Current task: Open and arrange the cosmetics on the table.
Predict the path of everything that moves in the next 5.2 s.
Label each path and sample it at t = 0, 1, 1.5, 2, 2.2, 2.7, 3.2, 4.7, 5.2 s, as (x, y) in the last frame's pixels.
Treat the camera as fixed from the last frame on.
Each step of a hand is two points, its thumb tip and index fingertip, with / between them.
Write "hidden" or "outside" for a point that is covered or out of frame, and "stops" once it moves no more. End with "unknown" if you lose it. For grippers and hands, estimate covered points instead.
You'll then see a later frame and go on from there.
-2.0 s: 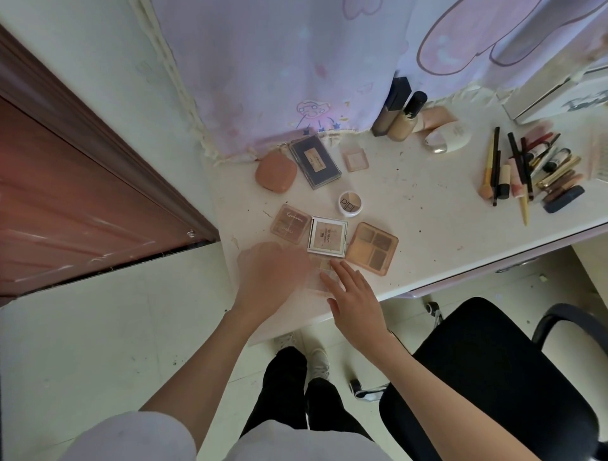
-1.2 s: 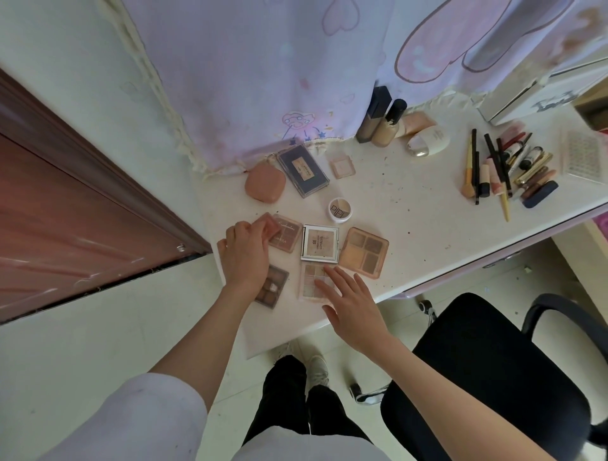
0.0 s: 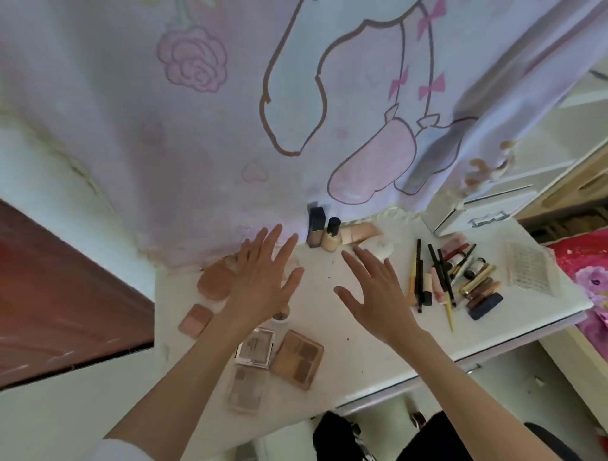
dark blue rectangular mirror compact: (254, 269) (254, 269) (254, 269) (254, 269) (254, 269) (253, 274) (279, 266) (317, 335) (329, 296)
peach rounded powder compact: (216, 281) (216, 281) (216, 281) (216, 281) (216, 281) (225, 277) (257, 295) (251, 295) (251, 295)
left hand: (298, 265)/(292, 231) (309, 289)/(290, 258) (295, 295)/(272, 276) (270, 317)/(249, 298) (244, 305)/(228, 286) (230, 283)/(215, 266) (260, 295)/(251, 278) (327, 344)/(333, 321) (319, 292)/(334, 273)
right hand: (336, 285)/(343, 249) (357, 281)/(354, 246) (316, 282)/(301, 254) (300, 294)/(285, 270) (268, 282)/(255, 260) (256, 295)/(236, 256) (275, 286)/(266, 241) (321, 320)/(298, 294) (350, 292)/(319, 270)

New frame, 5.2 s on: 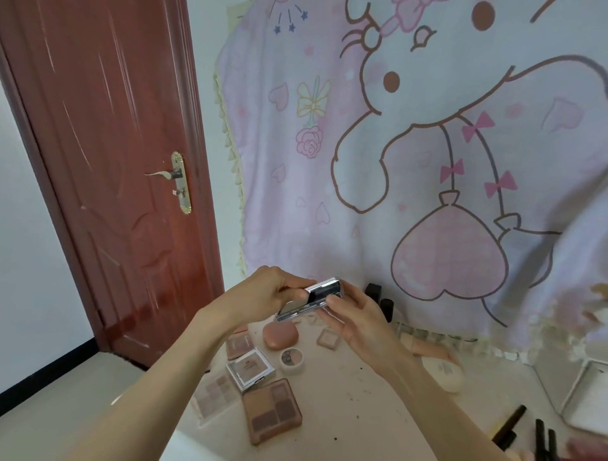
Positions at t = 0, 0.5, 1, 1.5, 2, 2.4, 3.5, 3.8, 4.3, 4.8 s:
dark blue rectangular mirror compact: (310, 298) (284, 288) (255, 283) (254, 287) (249, 286) (250, 288) (248, 290) (249, 289) (243, 291) (243, 291)
left hand: (305, 291)/(327, 284) (280, 269)/(290, 272) (257, 270)/(251, 253) (255, 310)/(240, 284) (253, 309)/(238, 284) (253, 313)/(235, 284) (258, 315)/(232, 285) (258, 315)/(233, 286) (269, 320)/(268, 305) (288, 341)/(283, 314)
right hand: (325, 297)/(318, 280) (295, 294)/(294, 284) (277, 280)/(274, 283) (276, 288)/(273, 292) (268, 288)/(268, 297) (271, 288)/(269, 298) (270, 294)/(269, 300) (271, 292)/(269, 299) (291, 309)/(288, 313) (298, 324)/(292, 330)

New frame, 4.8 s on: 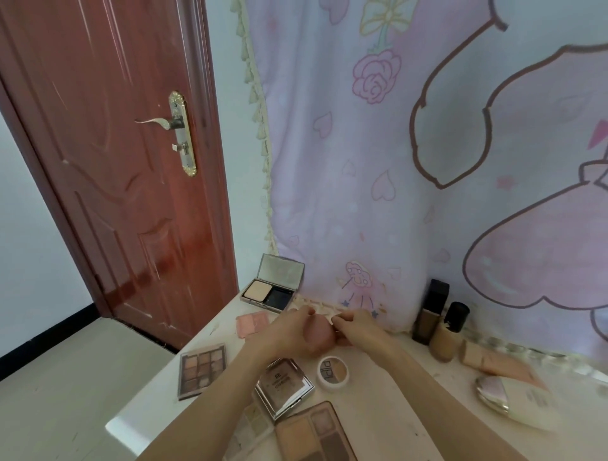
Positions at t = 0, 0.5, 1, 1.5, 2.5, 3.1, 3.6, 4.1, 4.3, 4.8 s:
peach rounded powder compact: (318, 332) (344, 291) (380, 296) (414, 307) (386, 302) (340, 294) (310, 295) stops
left hand: (326, 347)/(316, 309) (342, 292)/(332, 272) (382, 325)/(374, 263) (407, 329)/(412, 277) (378, 323)/(400, 263) (323, 268)/(338, 260) (311, 257)/(320, 259) (317, 259)/(326, 262) (318, 261)/(322, 262) (316, 273)/(325, 261)
right hand: (336, 324)/(329, 333) (344, 279)/(325, 277) (404, 280)/(370, 263) (412, 310)/(372, 286) (393, 275)/(342, 280) (349, 285)/(325, 291) (320, 311)/(309, 306) (323, 311)/(321, 302) (325, 311)/(322, 303) (311, 319)/(317, 316)

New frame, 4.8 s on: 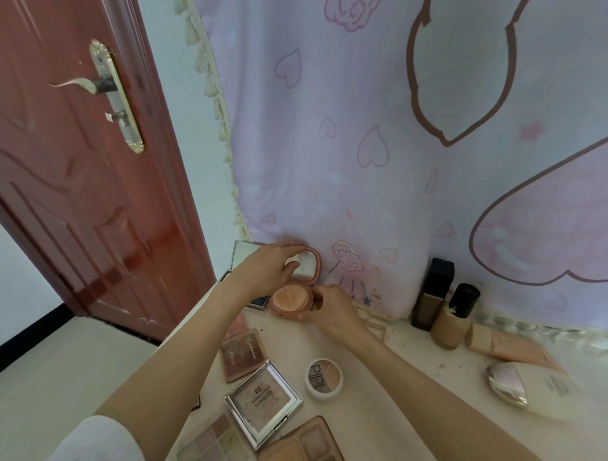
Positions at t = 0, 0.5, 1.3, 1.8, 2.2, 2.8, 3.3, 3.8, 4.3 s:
small white round concealer pot: (323, 378) (323, 378) (327, 362) (386, 380) (385, 404) (398, 422) (385, 424) (386, 421) (399, 433)
round clear lid with white rim: (323, 376) (323, 376) (325, 358) (374, 368) (373, 389) (382, 398) (370, 399) (368, 388) (368, 392)
left hand: (297, 260)/(308, 244) (309, 314)/(317, 299) (352, 374)/(350, 328) (389, 373)/(393, 319) (382, 382)/(380, 340) (397, 420)/(384, 341) (381, 420)/(376, 344) (379, 395)/(368, 338) (374, 415)/(386, 352)
right hand: (295, 314)/(302, 309) (340, 320)/(333, 313) (360, 358)/(344, 366) (403, 347)/(351, 336) (398, 372)/(347, 363) (401, 365)/(343, 373) (383, 367)/(337, 380) (391, 375)/(336, 362) (397, 370)/(344, 377)

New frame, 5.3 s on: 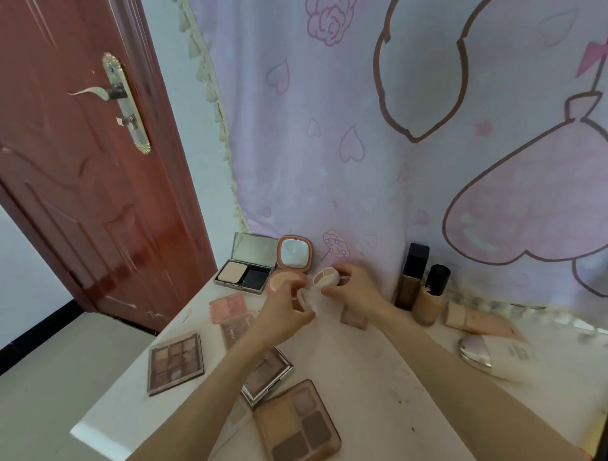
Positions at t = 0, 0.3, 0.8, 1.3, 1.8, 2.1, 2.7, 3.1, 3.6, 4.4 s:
round clear lid with white rim: (303, 300) (316, 305) stops
small clear square compact: (354, 317) (354, 317) (354, 317) (354, 312) (344, 321) (314, 289) (305, 286) (325, 303) (346, 302) (346, 292)
left hand: (312, 308)/(308, 283) (321, 311)/(310, 282) (316, 304)/(306, 284) (340, 316)/(346, 295) (338, 325)/(339, 301) (309, 299)/(306, 281) (297, 292)/(306, 273) (319, 284)/(330, 273) (350, 313)/(324, 292) (346, 315)/(342, 307)
right hand: (321, 291)/(323, 274) (314, 282)/(320, 279) (325, 279)/(332, 277) (348, 317)/(350, 293) (336, 326)/(337, 281) (316, 300)/(318, 276) (311, 295)/(309, 275) (332, 302)/(327, 279) (356, 286)/(353, 288) (365, 284)/(355, 279)

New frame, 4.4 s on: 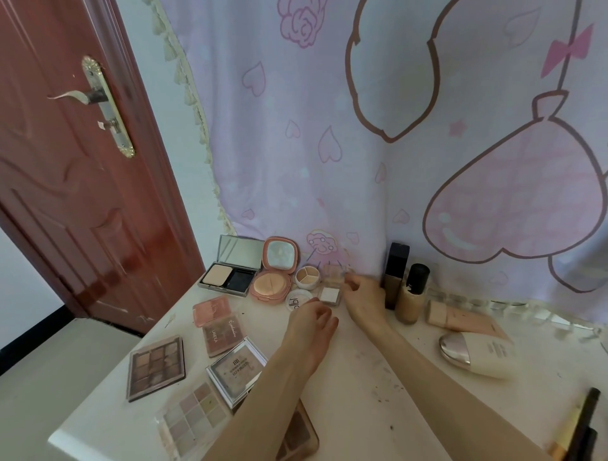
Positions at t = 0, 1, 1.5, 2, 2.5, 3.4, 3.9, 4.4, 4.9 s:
large tan contour palette: (295, 436) (295, 436) (277, 440) (332, 459) (359, 454) (357, 413) (354, 391) (301, 386) (262, 381)
silver square compact: (238, 373) (238, 373) (229, 373) (276, 385) (312, 396) stops
clear pale eyeshadow palette: (194, 418) (194, 418) (206, 412) (255, 449) hidden hidden outside stops
dark brown nine-pan eyeshadow palette: (156, 367) (156, 367) (144, 362) (185, 402) (202, 460) stops
small pink blush compact: (212, 311) (213, 310) (214, 309) (242, 329) (255, 348) (255, 348) (255, 348) (255, 348) hidden
small mauve four-pan palette: (223, 336) (222, 337) (221, 338) (262, 354) (274, 367) stops
left hand: (329, 316)/(324, 308) (236, 317)/(251, 312) (208, 333)/(214, 305) (250, 357)/(249, 324) (306, 409)/(309, 361) outside/(362, 389) outside/(363, 361) (295, 417)/(289, 359) (202, 365)/(225, 349)
right hand: (350, 285)/(340, 280) (268, 327)/(268, 307) (223, 357)/(226, 323) (268, 369)/(263, 340) (359, 398)/(349, 378) (399, 423)/(379, 438) (381, 441)/(356, 438) (321, 407)/(299, 383) (264, 428)/(263, 379)

